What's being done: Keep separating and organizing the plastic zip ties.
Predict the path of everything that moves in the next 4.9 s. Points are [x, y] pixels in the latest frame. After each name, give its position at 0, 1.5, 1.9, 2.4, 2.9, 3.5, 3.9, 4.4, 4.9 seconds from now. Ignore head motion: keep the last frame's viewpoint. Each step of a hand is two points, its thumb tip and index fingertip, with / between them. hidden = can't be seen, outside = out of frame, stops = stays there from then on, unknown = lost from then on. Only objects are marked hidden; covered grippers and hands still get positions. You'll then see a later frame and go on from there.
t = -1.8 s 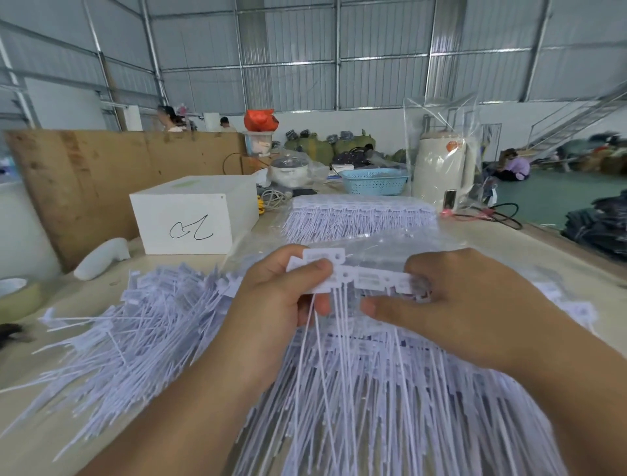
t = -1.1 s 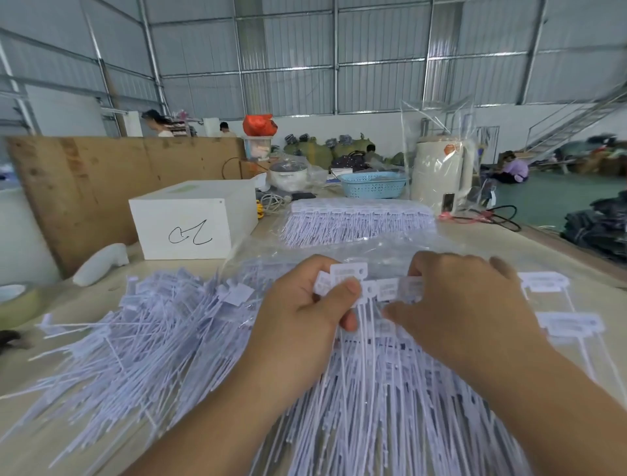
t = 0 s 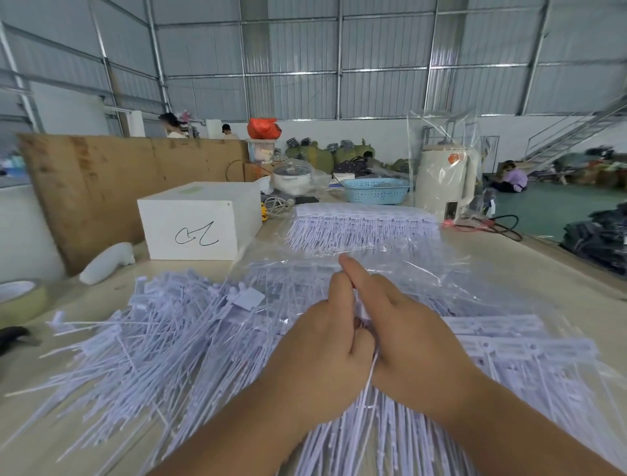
strip of joined white zip ties: [480, 348] [515, 345] [513, 345] [521, 341] [515, 340] [540, 341] [526, 340] [554, 346] [539, 346]
bunch of white zip ties: hidden hidden hidden hidden [383, 314] [396, 328] [395, 313] [380, 309] [385, 311]
left hand: [364, 320]/[368, 297] [264, 301]/[270, 281] [262, 314]/[264, 296] [263, 289]/[263, 305] [416, 343]/[402, 287] [407, 343]/[402, 300] [403, 331]/[420, 280] [396, 333]/[398, 253] [393, 344]/[402, 254]
right hand: [352, 339]/[347, 255] [409, 370]/[391, 358] [408, 363]/[388, 345] [405, 337]/[400, 314] [388, 342]/[377, 268] [409, 332]/[401, 322] [408, 328]/[377, 288] [424, 371]/[369, 280] [383, 357]/[364, 269]

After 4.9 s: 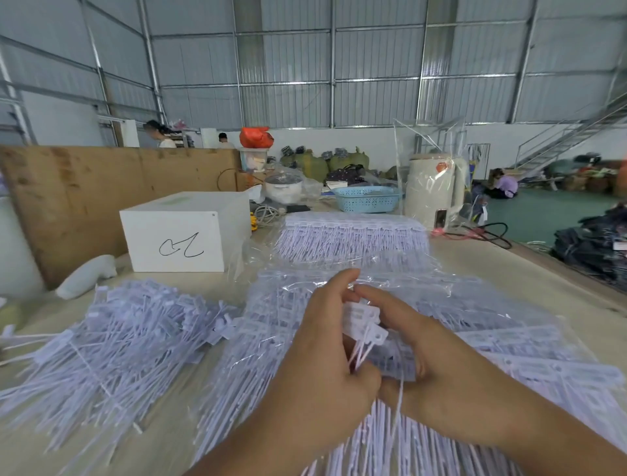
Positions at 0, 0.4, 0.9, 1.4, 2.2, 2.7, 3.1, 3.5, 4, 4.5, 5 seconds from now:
strip of joined white zip ties: [519, 366] [507, 365] [524, 366] [515, 366] [526, 366] [514, 350] [406, 319] [406, 318] [386, 311] [411, 308] [415, 316]
bunch of white zip ties: [362, 329] [356, 340] [379, 346] [320, 291] [275, 276] [350, 320] [329, 300] [319, 299] [290, 314] [364, 334] [369, 333]
left hand: [372, 363]/[378, 268] [366, 348]/[371, 281] [393, 374]/[375, 260] [351, 297]/[356, 304] [320, 275]/[298, 297] [381, 325]/[382, 352] [360, 309]/[358, 340] [346, 312]/[348, 339] [338, 361]/[298, 309] [363, 355]/[377, 337] [386, 353]/[391, 359]
right hand: [361, 376]/[341, 284] [364, 378]/[328, 317] [365, 343]/[364, 344] [355, 351]/[351, 293] [369, 358]/[381, 328] [384, 340]/[362, 320] [399, 327]/[433, 340] [397, 316]/[445, 320] [397, 314]/[441, 312] [421, 297]/[449, 286] [431, 293]/[451, 287]

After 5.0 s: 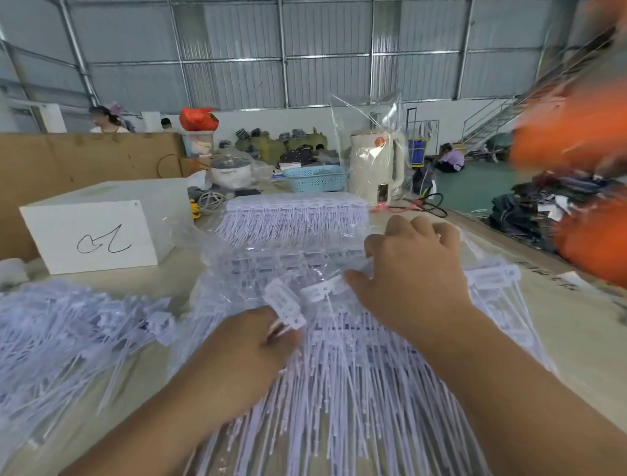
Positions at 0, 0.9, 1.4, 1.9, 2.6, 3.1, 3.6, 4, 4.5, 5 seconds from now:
strip of joined white zip ties: [331, 286] [365, 270] [331, 209] [287, 203] [227, 224] [177, 240] [229, 311] [262, 309] [268, 308] [254, 297]
bunch of white zip ties: [283, 307] [352, 279] [311, 212] [236, 198] [173, 265] [133, 249] [182, 310] [209, 306] [214, 278] [218, 282]
clear plastic bag: [313, 267] [313, 267] [341, 253] [318, 258] [279, 284] [306, 278] stops
left hand: [300, 324]/[305, 330] [351, 292]/[344, 302] [339, 222]/[335, 221] [275, 214]/[263, 210] [216, 273]/[206, 287] [182, 252]/[168, 278] [224, 331]/[197, 348] [243, 316]/[236, 337] [238, 274]/[235, 306] [237, 276]/[249, 291]
right hand: [342, 262]/[365, 254] [363, 279]/[369, 257] [371, 254]/[376, 203] [358, 250]/[384, 232] [307, 297]/[322, 219] [259, 300]/[258, 239] [261, 312]/[230, 305] [257, 307]/[228, 280] [260, 327]/[294, 331] [243, 294]/[259, 322]

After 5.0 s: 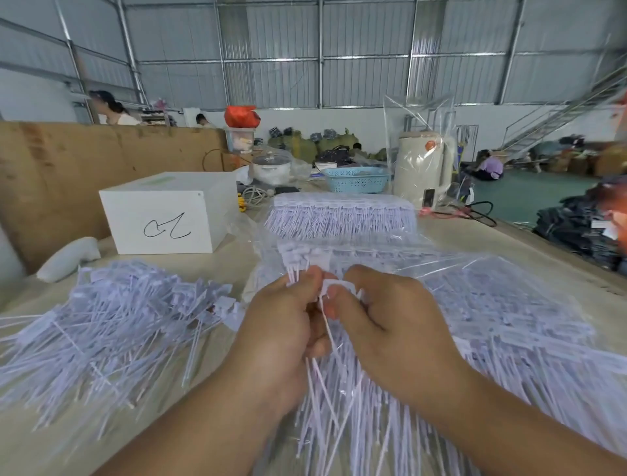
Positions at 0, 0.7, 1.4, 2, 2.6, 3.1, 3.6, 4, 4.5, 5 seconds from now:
strip of joined white zip ties: [339, 291] [320, 285] [334, 303] [325, 299] [341, 305] [348, 302] [352, 313] [331, 296] [318, 301] [343, 302]
bunch of white zip ties: [302, 273] [322, 264] [342, 277] [337, 282] [324, 281] [305, 274] [296, 274] [264, 265] [264, 265] [308, 269]
left hand: [318, 268]/[332, 284] [362, 310]/[360, 284] [362, 340]/[373, 316] [372, 334]/[370, 351] [372, 286]/[340, 330] [330, 304]/[321, 333] [342, 281]/[349, 301] [307, 264]/[313, 282] [298, 273]/[299, 289] [332, 262]/[347, 301]
right hand: [334, 286]/[345, 315] [346, 286]/[330, 322] [341, 294]/[323, 304] [347, 300]/[343, 269] [334, 313]/[347, 225] [324, 345]/[336, 232] [333, 321]/[315, 291] [321, 303]/[328, 298] [328, 299]/[344, 311] [322, 313]/[332, 227]

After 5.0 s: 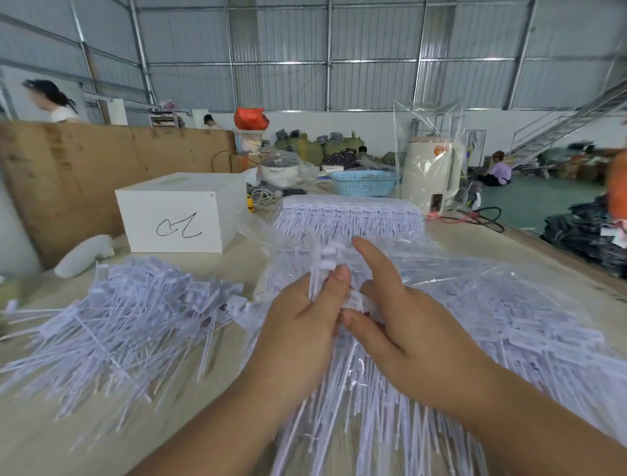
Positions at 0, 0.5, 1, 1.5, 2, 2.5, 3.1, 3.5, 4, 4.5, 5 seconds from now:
strip of joined white zip ties: [357, 302] [361, 317] [400, 269] [374, 276] [354, 321] [356, 279] [375, 266] [387, 269] hidden hidden hidden
bunch of white zip ties: [323, 270] [312, 278] [240, 284] [314, 280] [327, 284] [307, 282] [305, 277] [346, 287] [282, 265] [371, 260] [341, 322]
left hand: [347, 263]/[360, 301] [352, 295]/[354, 305] [268, 265]/[276, 279] [337, 250]/[354, 294] [366, 286]/[360, 314] [331, 267]/[340, 277] [326, 259]/[339, 287] [384, 298]/[392, 298] [311, 250]/[314, 244] [364, 297]/[327, 236] [360, 281]/[367, 262]
right hand: [336, 313]/[347, 230] [346, 326]/[380, 347] [378, 269]/[395, 281] [366, 277]/[372, 250] [349, 313]/[351, 288] [346, 278]/[347, 305] [363, 262]/[374, 279] [369, 263]/[372, 276] [290, 369]/[279, 335] [358, 290]/[368, 322] [346, 331]/[355, 344]

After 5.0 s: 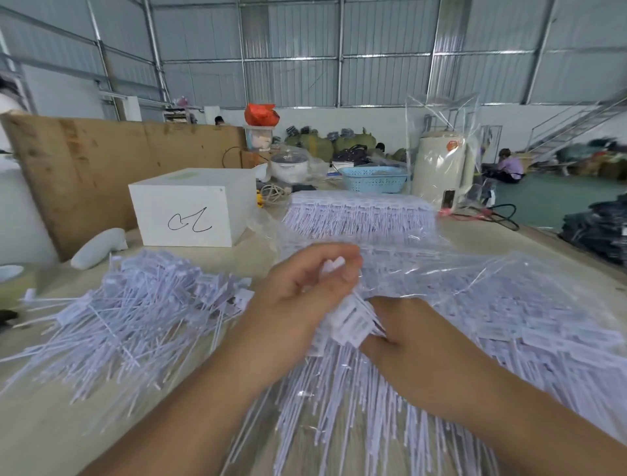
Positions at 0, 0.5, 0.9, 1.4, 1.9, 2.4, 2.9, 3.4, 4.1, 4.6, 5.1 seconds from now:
bunch of white zip ties: [348, 316] [348, 278] [310, 269] [300, 247] [194, 270] hidden hidden hidden hidden hidden hidden
clear plastic bag: [426, 283] [426, 283] [426, 283] [426, 283] [426, 283] [399, 273] [408, 259] [475, 249] stops
strip of joined white zip ties: hidden hidden hidden hidden hidden hidden hidden [509, 339] [509, 339] [508, 339] [387, 260]
left hand: [367, 274]/[375, 256] [413, 320]/[380, 260] [346, 269]/[324, 242] [330, 260]/[342, 263] [213, 290]/[198, 268] [307, 281]/[317, 287] [261, 259]/[280, 260] [332, 313]/[329, 276] [304, 296]/[314, 272] [320, 297]/[329, 289] [305, 292]/[321, 285]
right hand: [352, 326]/[361, 339] [357, 306]/[336, 283] [328, 321]/[330, 320] [323, 321]/[342, 362] [333, 355]/[375, 380] [365, 317]/[351, 319] [355, 320]/[352, 299] [356, 311]/[364, 278] [373, 318]/[355, 280] [375, 314]/[361, 294] [399, 278]/[402, 274]

